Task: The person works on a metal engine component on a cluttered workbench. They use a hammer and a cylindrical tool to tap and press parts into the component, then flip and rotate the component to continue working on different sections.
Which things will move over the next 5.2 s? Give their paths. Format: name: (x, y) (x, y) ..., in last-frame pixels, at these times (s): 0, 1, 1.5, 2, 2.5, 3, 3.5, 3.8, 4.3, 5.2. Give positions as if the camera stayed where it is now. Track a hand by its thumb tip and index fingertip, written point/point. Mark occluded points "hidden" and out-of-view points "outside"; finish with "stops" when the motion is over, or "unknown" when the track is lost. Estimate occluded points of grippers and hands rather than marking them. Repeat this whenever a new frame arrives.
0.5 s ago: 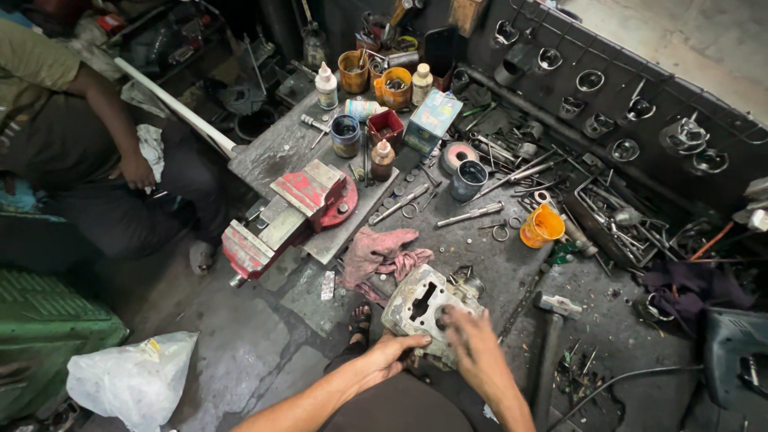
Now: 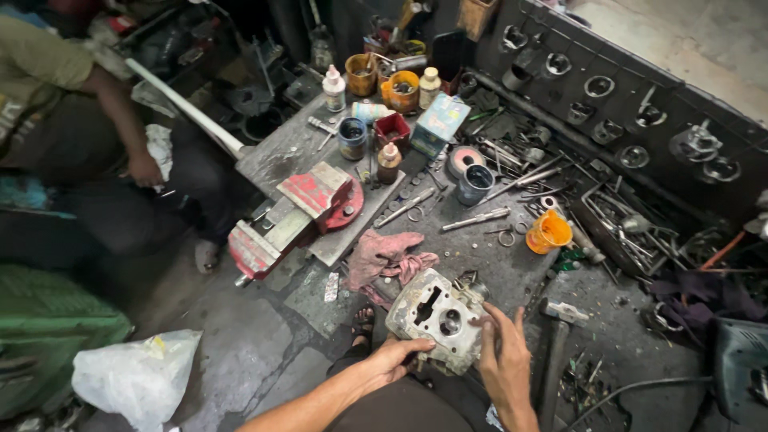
right hand: (475, 328)/(473, 309) (464, 333)/(469, 310) (452, 343)/(465, 306) (455, 336)/(465, 306) (444, 344)/(455, 312) (454, 340)/(456, 313) (441, 352)/(443, 323) (442, 351)/(446, 319) (452, 356)/(452, 320) (460, 350)/(476, 317)

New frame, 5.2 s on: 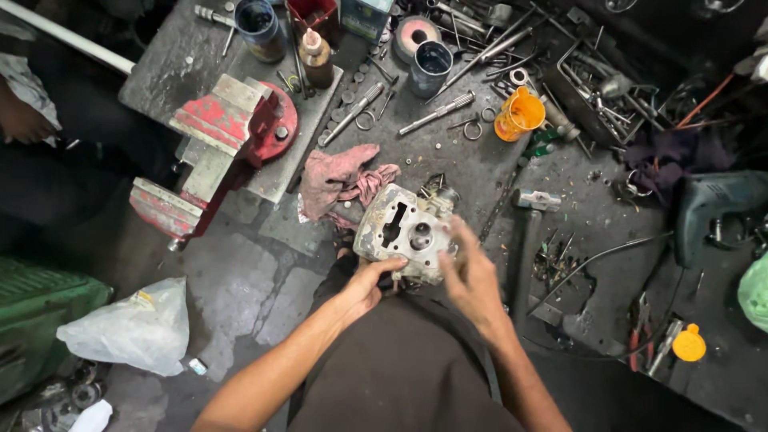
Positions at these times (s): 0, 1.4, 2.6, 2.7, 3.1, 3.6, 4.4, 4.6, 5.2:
small engine valve: hidden hidden (356, 176) (365, 172) (383, 182) (393, 187) (395, 179) (386, 164) hidden
left hand: (402, 263)/(388, 242) (394, 267)/(398, 254) (362, 174)/(366, 175) (371, 169)/(375, 171) (378, 180)/(382, 182) (382, 185)/(387, 187) (386, 175)/(392, 176) (382, 168)/(388, 167) (322, 208)/(334, 216)
right hand: (436, 258)/(448, 222) (654, 233)/(689, 198) (411, 283)/(424, 255) (406, 282)/(422, 254) (411, 280)/(423, 252) (415, 281)/(429, 266) (463, 289)/(461, 273) (448, 348)/(439, 325) (429, 233)/(420, 222)

